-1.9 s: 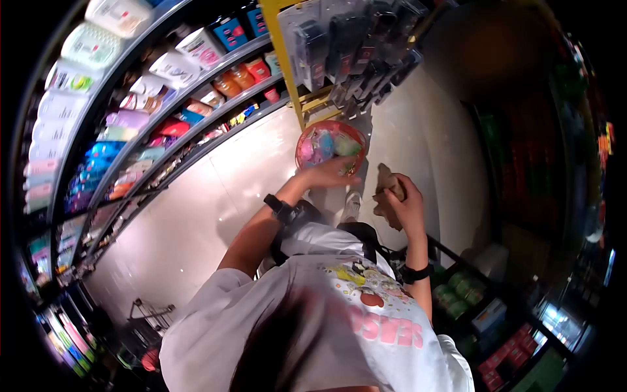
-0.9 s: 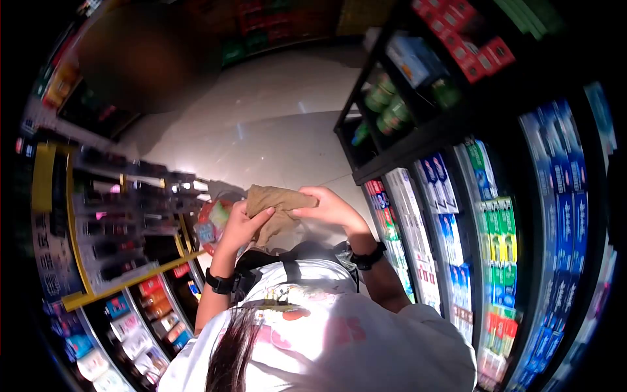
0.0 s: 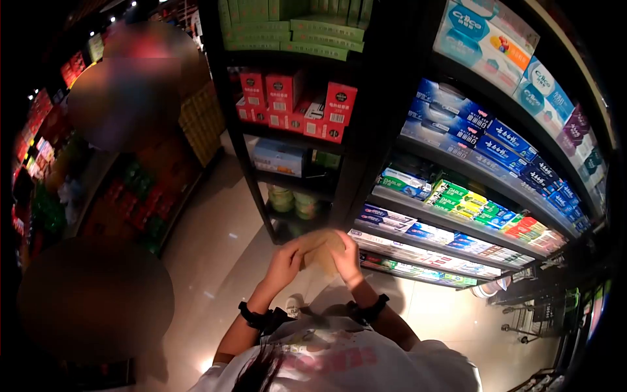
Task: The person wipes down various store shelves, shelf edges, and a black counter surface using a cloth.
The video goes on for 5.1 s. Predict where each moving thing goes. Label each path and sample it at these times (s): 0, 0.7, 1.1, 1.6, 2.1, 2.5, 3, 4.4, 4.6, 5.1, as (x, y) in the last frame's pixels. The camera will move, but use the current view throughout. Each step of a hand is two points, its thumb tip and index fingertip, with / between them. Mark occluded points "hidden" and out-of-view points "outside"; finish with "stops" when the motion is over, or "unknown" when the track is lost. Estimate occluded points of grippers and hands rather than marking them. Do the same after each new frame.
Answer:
brown cloth: (319, 249) (377, 121) (393, 70) (381, 113) (357, 173) (365, 143) (348, 205) (516, 366) (525, 373) (545, 363)
left hand: (300, 249)/(308, 238) (360, 140)/(368, 122) (375, 86)/(382, 68) (367, 126)/(377, 103) (342, 178)/(354, 168) (354, 163)/(363, 145) (349, 219)/(355, 208) (519, 362)/(517, 365) (528, 370)/(526, 372) (546, 361)/(543, 362)
right hand: (327, 241)/(330, 228) (375, 136)/(378, 117) (390, 89)/(393, 64) (386, 126)/(384, 101) (351, 184)/(360, 166) (365, 157)/(368, 138) (352, 211)/(353, 202) (514, 370)/(514, 368) (521, 377)/(520, 377) (547, 367)/(547, 364)

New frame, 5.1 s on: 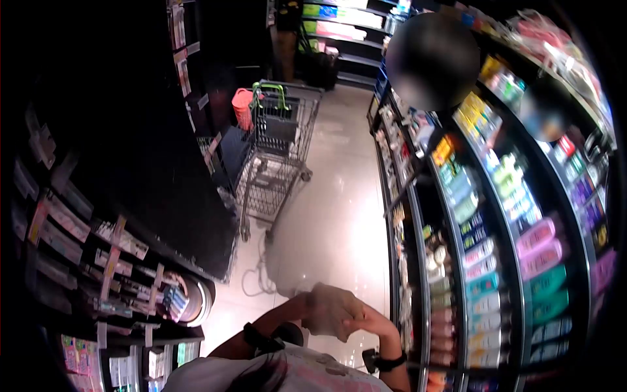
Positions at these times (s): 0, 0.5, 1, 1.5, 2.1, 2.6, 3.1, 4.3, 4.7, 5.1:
brown cloth: (330, 310) (382, 169) (369, 102) (369, 86) (333, 77) (310, 91) (293, 85) (234, 71) (229, 57) (238, 59)
metal shopping cart: (276, 162) (276, 162) (276, 162) (276, 162) (271, 152) (291, 154) (305, 164) (238, 89) stops
left hand: (325, 308)/(328, 298) (376, 155)/(379, 154) (364, 100)/(365, 100) (324, 79)/(314, 72) (327, 97)/(328, 105) (340, 104)/(336, 110) (320, 103)/(316, 109) (236, 62)/(235, 63) (228, 59)/(224, 61) (238, 60)/(235, 59)
right hand: (344, 321)/(338, 296) (396, 179)/(392, 173) (374, 104)/(374, 101) (375, 84)/(371, 82) (333, 74)/(327, 75) (309, 90)/(301, 89) (289, 83)/(285, 85) (236, 76)/(230, 75) (231, 57)/(226, 60) (244, 61)/(241, 61)

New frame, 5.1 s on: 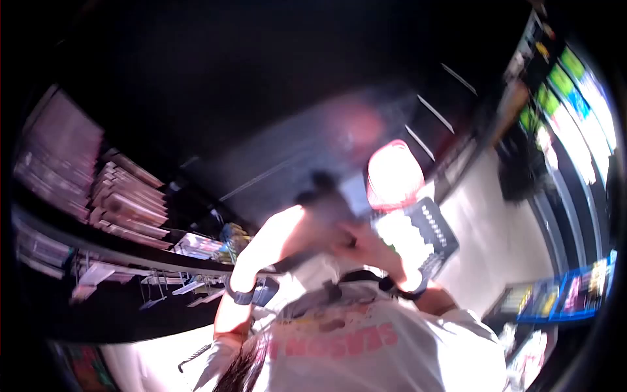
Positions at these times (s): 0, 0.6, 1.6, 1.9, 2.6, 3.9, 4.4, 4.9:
brown cloth: (324, 221) (329, 251) (175, 42) (120, 1) (142, 65) (212, 37) outside (254, 71)
left hand: (312, 239)/(309, 223) (317, 252)/(317, 235) (176, 60)/(153, 39) (112, 12)/(110, 4) (135, 73)/(130, 60) (200, 49)/(207, 33) outside (243, 82)/(246, 71)
right hand: (334, 248)/(334, 227) (341, 263)/(341, 247) (189, 37)/(180, 25) outside (150, 54)/(142, 52) (232, 37)/(214, 31) outside (268, 64)/(252, 61)

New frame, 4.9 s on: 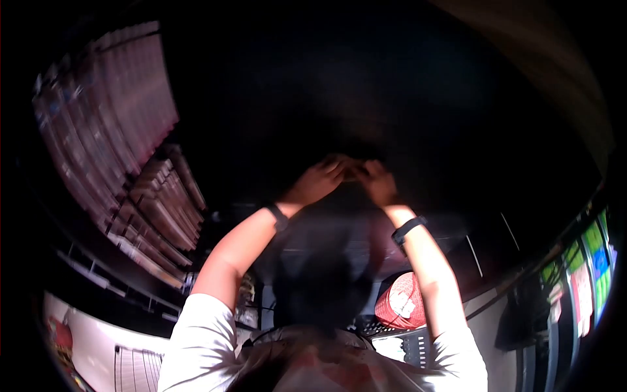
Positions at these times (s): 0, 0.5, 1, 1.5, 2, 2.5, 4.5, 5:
brown cloth: (349, 169) (258, 124) (292, 174) (336, 196) (393, 123) (416, 183) (476, 215) (494, 195)
left hand: (334, 173)/(342, 164) (257, 144)/(250, 127) (297, 198)/(285, 169) (334, 208)/(337, 185) (378, 143)/(394, 119) (399, 195)/(420, 180) (468, 219)/(475, 217) (486, 207)/(494, 198)
right hand: (364, 169)/(352, 158) (268, 137)/(259, 128) (301, 175)/(291, 168) (339, 196)/(338, 186) (395, 133)/(397, 120) (411, 188)/(421, 180) (470, 222)/(477, 222) (490, 205)/(492, 201)

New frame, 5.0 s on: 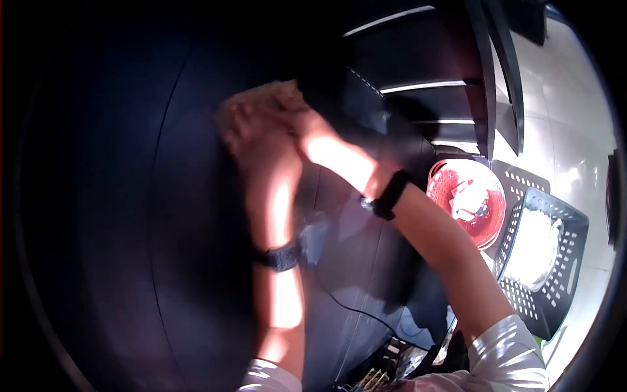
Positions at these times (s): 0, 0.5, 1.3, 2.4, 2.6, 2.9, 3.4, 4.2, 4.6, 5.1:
brown cloth: (261, 106) (376, 178) (363, 273) (388, 341) (396, 341) (402, 352) (384, 333) (170, 233) (318, 186) (292, 160)
black shopping basket with green handles: (539, 255) (539, 255) (539, 255) (546, 292) (527, 325) stops
left hand: (291, 133)/(269, 106) (374, 188)/(371, 167) (346, 262)/(344, 257) (381, 334)/(378, 330) (389, 335)/(387, 330) (394, 357)/(395, 350) (370, 333)/(372, 325) (193, 244)/(174, 236) (323, 207)/(311, 192) (303, 181)/(291, 167)
right hand: (287, 120)/(280, 101) (377, 178)/(371, 168) (373, 267)/(376, 248) (536, 350)/(539, 347) (491, 344)/(493, 343) (416, 357)/(407, 340) (396, 320)/(386, 308) (184, 234)/(168, 222) (319, 194)/(310, 179) (298, 165)/(286, 150)

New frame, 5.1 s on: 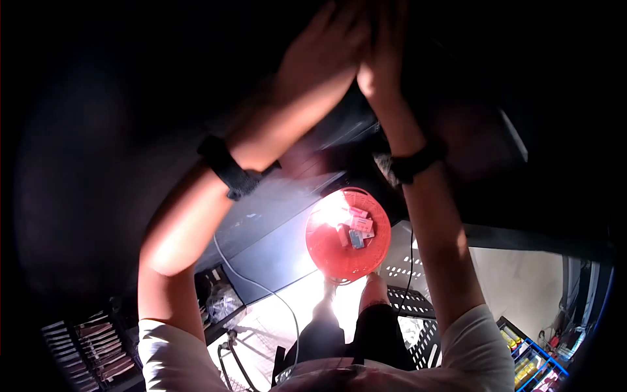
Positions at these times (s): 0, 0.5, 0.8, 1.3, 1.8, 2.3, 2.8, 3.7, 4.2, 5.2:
brown cloth: (366, 18) (364, 111) (366, 113) (300, 143) (317, 170) (266, 196) (203, 179) (274, 201) (168, 280) (165, 275)
left hand: (341, 53)/(351, 21) (344, 137)/(351, 116) (349, 143)/(354, 125) (291, 184)/(289, 169) (301, 193)/(304, 173) (274, 226)/(263, 209) (248, 216)/(225, 209) (300, 200)/(289, 194) (181, 261)/(171, 268) (189, 268)/(183, 270)
right hand: (362, 31)/(375, 1) (341, 129)/(351, 110) (345, 126)/(356, 109) (281, 159)/(286, 139) (289, 178)/(308, 162) (269, 201)/(259, 197) (221, 198)/(203, 195) (284, 194)/(276, 201) (162, 291)/(163, 288) (177, 278)/(169, 280)

